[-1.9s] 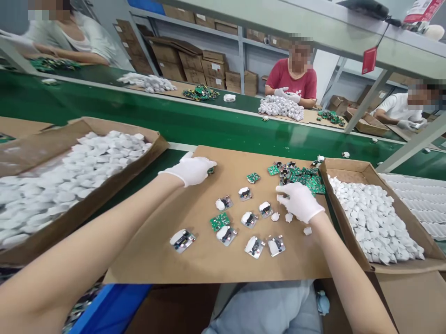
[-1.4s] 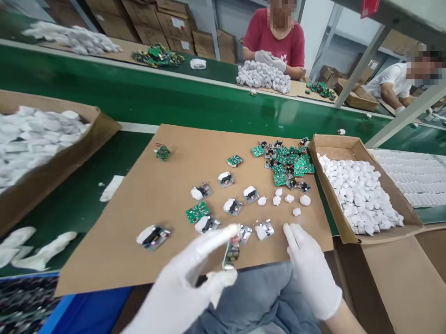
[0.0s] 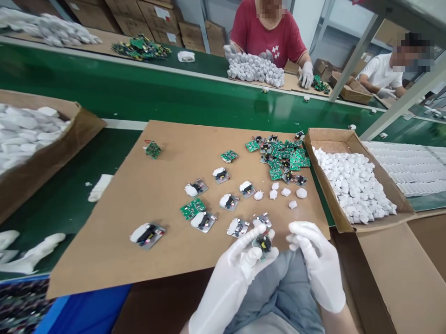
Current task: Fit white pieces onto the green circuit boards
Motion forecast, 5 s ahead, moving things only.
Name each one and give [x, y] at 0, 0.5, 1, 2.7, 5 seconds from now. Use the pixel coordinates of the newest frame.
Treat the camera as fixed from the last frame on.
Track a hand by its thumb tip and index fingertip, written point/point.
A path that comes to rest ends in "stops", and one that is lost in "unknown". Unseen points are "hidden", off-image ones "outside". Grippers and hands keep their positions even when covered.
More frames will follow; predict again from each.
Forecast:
green circuit board: [262, 244] [273, 252] [276, 259] [279, 267] [282, 273]
small white piece: [291, 238] [286, 247] [279, 260] hidden [278, 280]
left hand: [259, 246]/[263, 228] [277, 256]/[274, 235] [284, 276]/[274, 250] [286, 273]/[285, 268] [285, 272]/[277, 309]
right hand: [300, 238]/[292, 229] [290, 251]/[285, 241] [279, 265]/[283, 267] [300, 314]/[282, 242] [284, 317]/[280, 241]

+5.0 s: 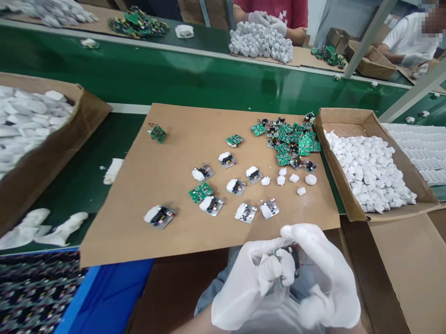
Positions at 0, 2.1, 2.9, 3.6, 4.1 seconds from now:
green circuit board: [291, 262] [216, 206] hidden hidden hidden
green circuit board: [157, 134] hidden [253, 222] [278, 229] [279, 233]
small white piece: [286, 264] [204, 211] hidden hidden hidden
small white piece: [301, 191] hidden hidden [302, 224] [290, 231]
left hand: [294, 260]/[286, 293] [218, 206]/[218, 197] [260, 224]/[266, 205] [275, 228]/[279, 218] [274, 234]/[273, 216]
right hand: [293, 304]/[289, 228] [292, 220]/[290, 198] [303, 234]/[296, 209] [310, 222]/[299, 213] [295, 235]/[295, 205]

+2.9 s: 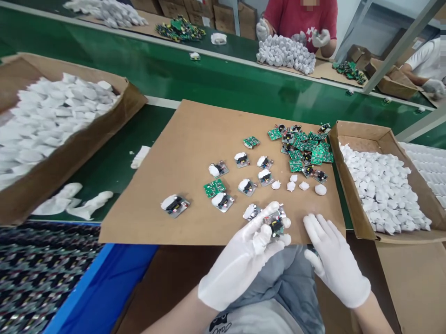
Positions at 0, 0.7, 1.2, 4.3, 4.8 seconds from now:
green circuit board: [276, 224] [291, 236] [292, 240] [308, 263] [314, 273]
small white piece: hidden [310, 234] [299, 238] hidden [305, 277]
left hand: [271, 227]/[277, 209] [284, 234]/[286, 224] [283, 239]/[282, 221] [298, 265]/[298, 277] [307, 278]/[291, 303]
right hand: [307, 245]/[302, 218] [319, 232]/[307, 222] [303, 244]/[304, 213] [306, 304]/[307, 242] unknown

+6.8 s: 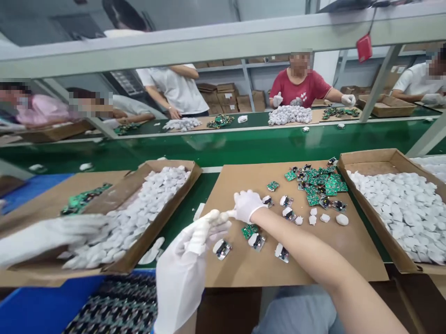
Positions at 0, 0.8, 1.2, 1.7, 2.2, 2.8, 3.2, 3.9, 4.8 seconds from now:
green circuit board: [291, 175] [287, 176] [290, 193] [294, 221] [301, 260] [304, 276] [316, 280] [313, 291] [308, 299]
small white piece: [274, 228] [237, 204] stops
small white piece: [325, 218] hidden hidden hidden hidden [333, 237] [328, 277] hidden hidden
left hand: [203, 222]/[211, 212] [301, 177]/[297, 169] unknown
right hand: [226, 206]/[233, 200] [331, 227]/[322, 212] unknown

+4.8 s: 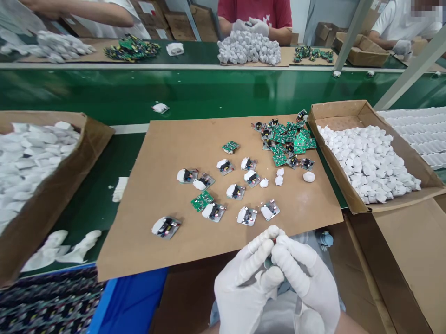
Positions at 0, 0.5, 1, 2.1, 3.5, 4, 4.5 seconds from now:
green circuit board: [270, 260] [273, 265] [276, 270] [282, 249] [238, 145] stops
green circuit board: [257, 126] [257, 126] [257, 126] [257, 126] [256, 122] [233, 166] [266, 250]
small white piece: hidden hidden [283, 269] [278, 249] [236, 144] stops
left hand: [279, 266]/[269, 241] [286, 279]/[280, 239] [285, 273]/[292, 269] [273, 241]/[285, 232] [264, 114]/[261, 107] [246, 161]/[247, 156] [256, 249]/[272, 227]

